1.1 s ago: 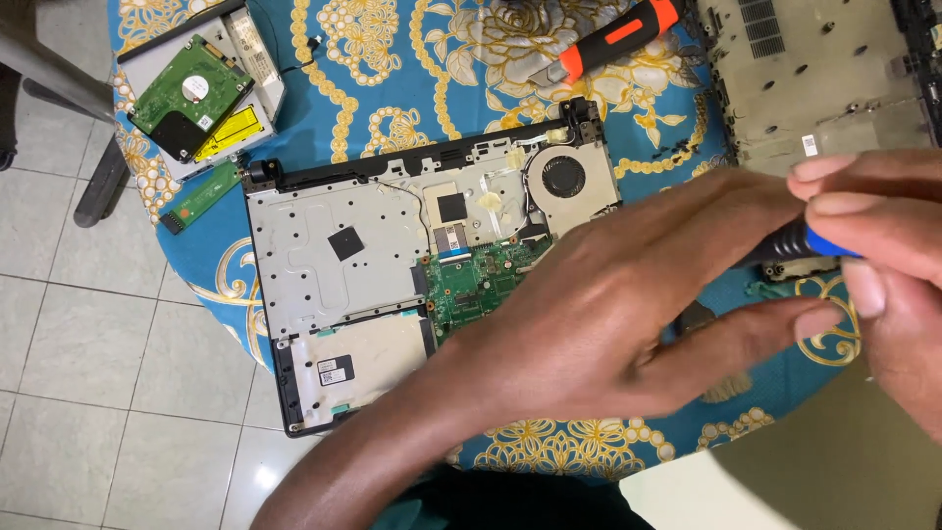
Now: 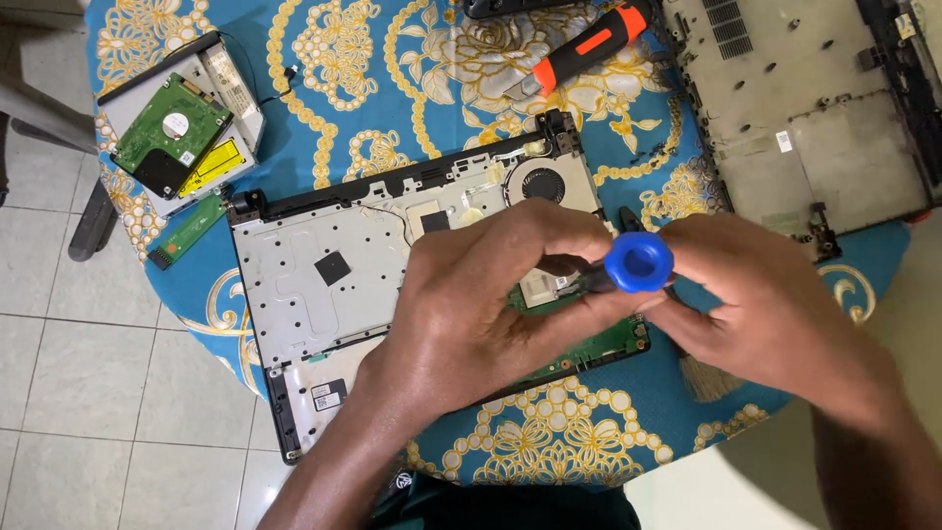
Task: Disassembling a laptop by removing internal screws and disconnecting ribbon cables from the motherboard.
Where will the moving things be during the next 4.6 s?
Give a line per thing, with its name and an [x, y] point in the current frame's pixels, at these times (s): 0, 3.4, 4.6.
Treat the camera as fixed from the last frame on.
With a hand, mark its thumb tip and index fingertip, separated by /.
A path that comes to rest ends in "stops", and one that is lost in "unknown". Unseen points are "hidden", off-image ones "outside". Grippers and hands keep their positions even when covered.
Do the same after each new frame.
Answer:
screwdriver with black handle and blue cap: [618, 271] hidden [354, 293]
right hand: [635, 294]/[639, 273] [772, 351]/[805, 323] [729, 347]/[734, 324]

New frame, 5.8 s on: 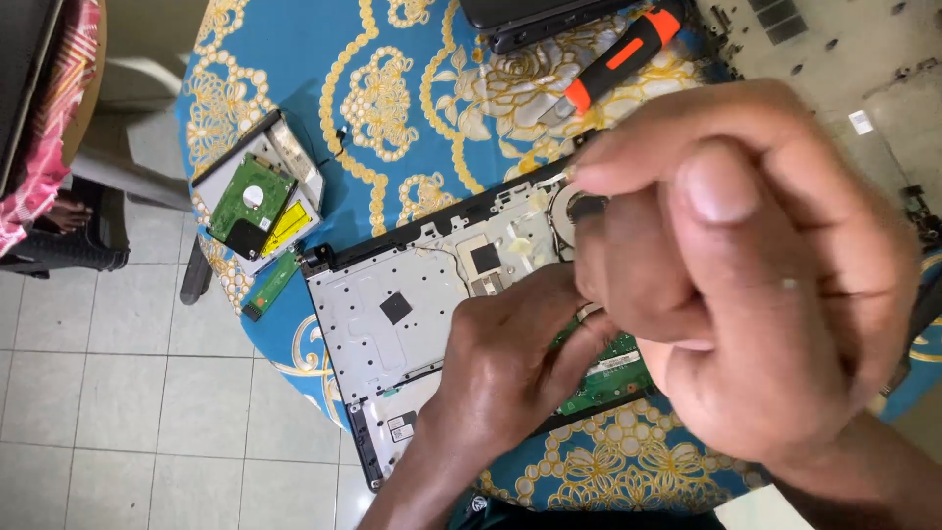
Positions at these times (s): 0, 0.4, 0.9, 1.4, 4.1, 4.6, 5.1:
screwdriver with black handle and blue cap: hidden hidden [624, 222] hidden [588, 315] [603, 311] [548, 292]
left hand: [610, 318]/[588, 306] [598, 347]/[605, 310] [570, 298]/[578, 273] [571, 322]/[575, 285] [607, 341]/[566, 287] [582, 349]/[576, 280] [563, 333]/[552, 279]
right hand: [661, 273]/[618, 238] [683, 352]/[667, 416] [543, 214]/[514, 254] [565, 252]/[622, 347] unknown

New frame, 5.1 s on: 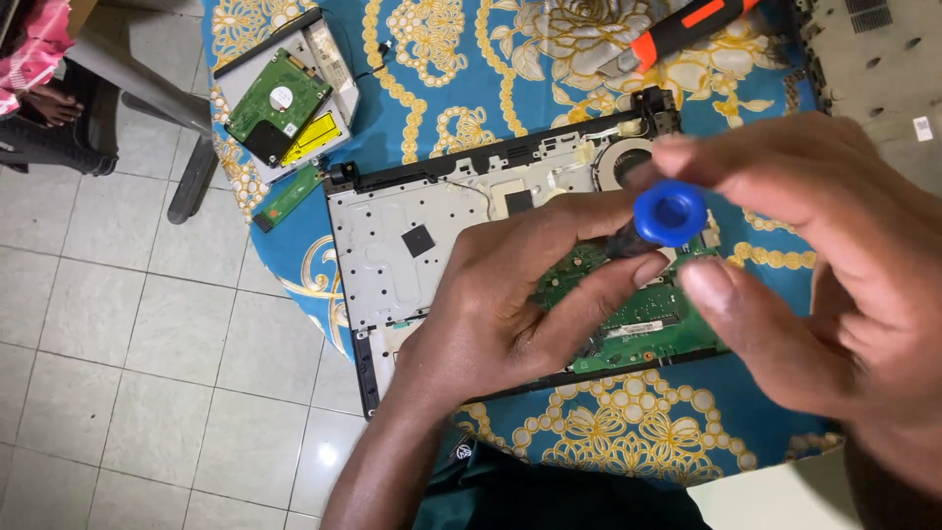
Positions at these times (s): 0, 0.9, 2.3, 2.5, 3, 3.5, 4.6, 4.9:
screwdriver with black handle and blue cap: [645, 228] [527, 250] [290, 278] [290, 277] [289, 279] [289, 280] [297, 280] [300, 278]
left hand: [650, 275]/[654, 214] [590, 272]/[573, 232] [249, 274]/[253, 262] [249, 275]/[255, 260] [248, 273]/[259, 257] [247, 275]/[259, 259] [258, 272]/[269, 259] [264, 272]/[274, 259]
right hand: [686, 238]/[677, 195] [595, 271]/[604, 259] [796, 218]/[792, 203] [797, 218]/[792, 201] [724, 273]/[710, 256] [677, 294]/[681, 287] [700, 265]/[666, 240] [696, 265]/[666, 241]

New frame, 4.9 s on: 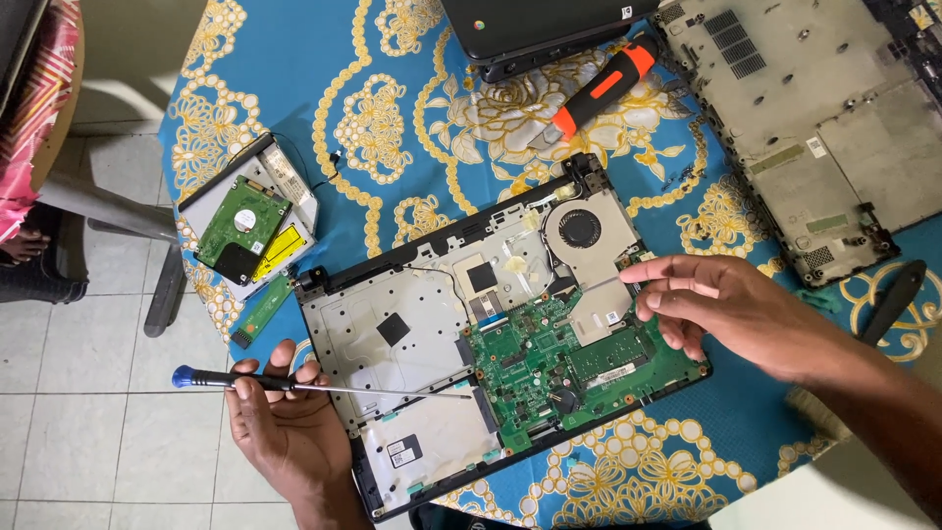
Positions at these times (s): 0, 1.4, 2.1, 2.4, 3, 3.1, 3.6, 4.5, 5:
screwdriver with black handle and blue cap: [283, 383] [285, 382] [286, 381] [291, 381] [303, 386] [301, 386] [301, 380] [298, 376] [288, 365]
left hand: [245, 386]/[254, 370] [246, 384]/[257, 370] [248, 382]/[260, 366] [252, 379]/[261, 366] [267, 381]/[277, 370] [268, 379]/[277, 370] [263, 378]/[272, 360] [262, 374]/[272, 358] [329, 332]/[350, 308]
right hand: [648, 299]/[618, 279] [578, 321]/[580, 319] [581, 333]/[579, 319] [589, 336]/[592, 319] [591, 344]/[600, 334] [592, 339]/[595, 333] [565, 299]/[555, 279] [580, 302]/[566, 283] [562, 295]/[574, 278]

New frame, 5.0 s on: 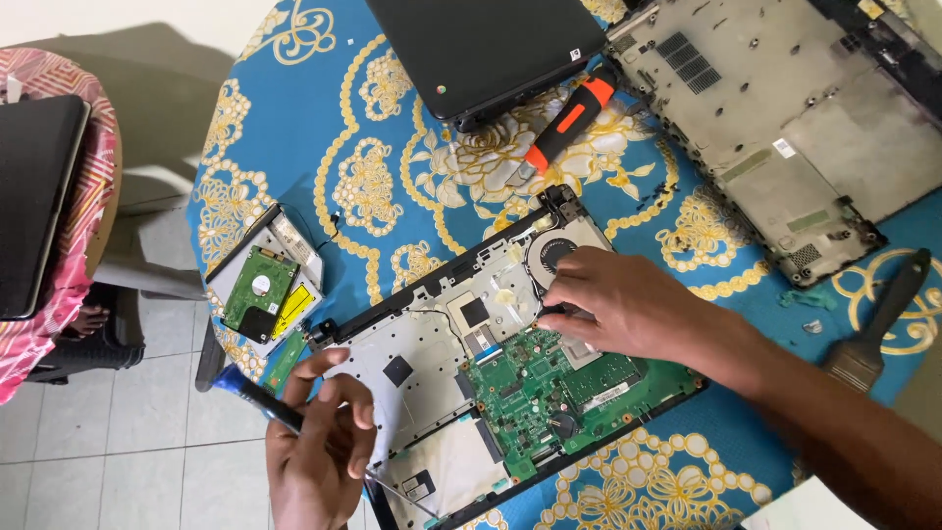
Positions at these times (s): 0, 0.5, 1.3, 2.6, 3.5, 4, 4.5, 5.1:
screwdriver with black handle and blue cap: [294, 420] [527, 299] [523, 308] [521, 229] [527, 230] [531, 229] [520, 226] [524, 224]
left hand: [329, 385]/[347, 360] [539, 313]/[526, 324] [543, 320]/[544, 302] [548, 245]/[527, 240] [547, 240]/[532, 237] [548, 238]/[533, 233] [526, 233]/[530, 235] [528, 230]/[532, 228]
right hand: [549, 323]/[559, 306] [571, 324]/[574, 313] [609, 286]/[607, 273] [645, 245]/[641, 266] [623, 222]/[618, 214] [596, 215]/[590, 212] [608, 232]/[603, 228] [602, 245]/[593, 234]

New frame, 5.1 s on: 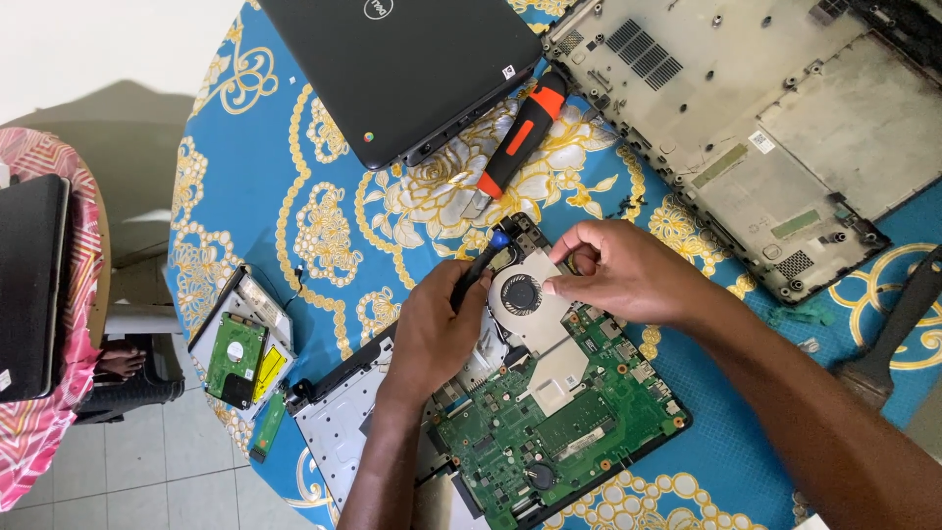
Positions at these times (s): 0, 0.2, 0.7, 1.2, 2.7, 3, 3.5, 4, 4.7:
screwdriver with black handle and blue cap: [475, 268] [474, 267] [377, 174] [397, 181] [383, 197] [427, 211] hidden hidden [531, 196]
left hand: [479, 276]/[487, 270] [477, 277]/[486, 270] [413, 183]/[439, 147] [416, 180]/[441, 154] [406, 194]/[429, 176] [463, 211]/[489, 212] [476, 241]/[464, 262] [462, 268]/[465, 275] [499, 259]/[504, 259]
right hand: [559, 284]/[555, 264] [558, 284]/[553, 265] [555, 242]/[558, 243] [561, 241]/[565, 237] [556, 247]/[563, 241] [553, 256]/[554, 240] [312, 134]/[280, 115] [346, 193]/[349, 227] [461, 162]/[489, 247]

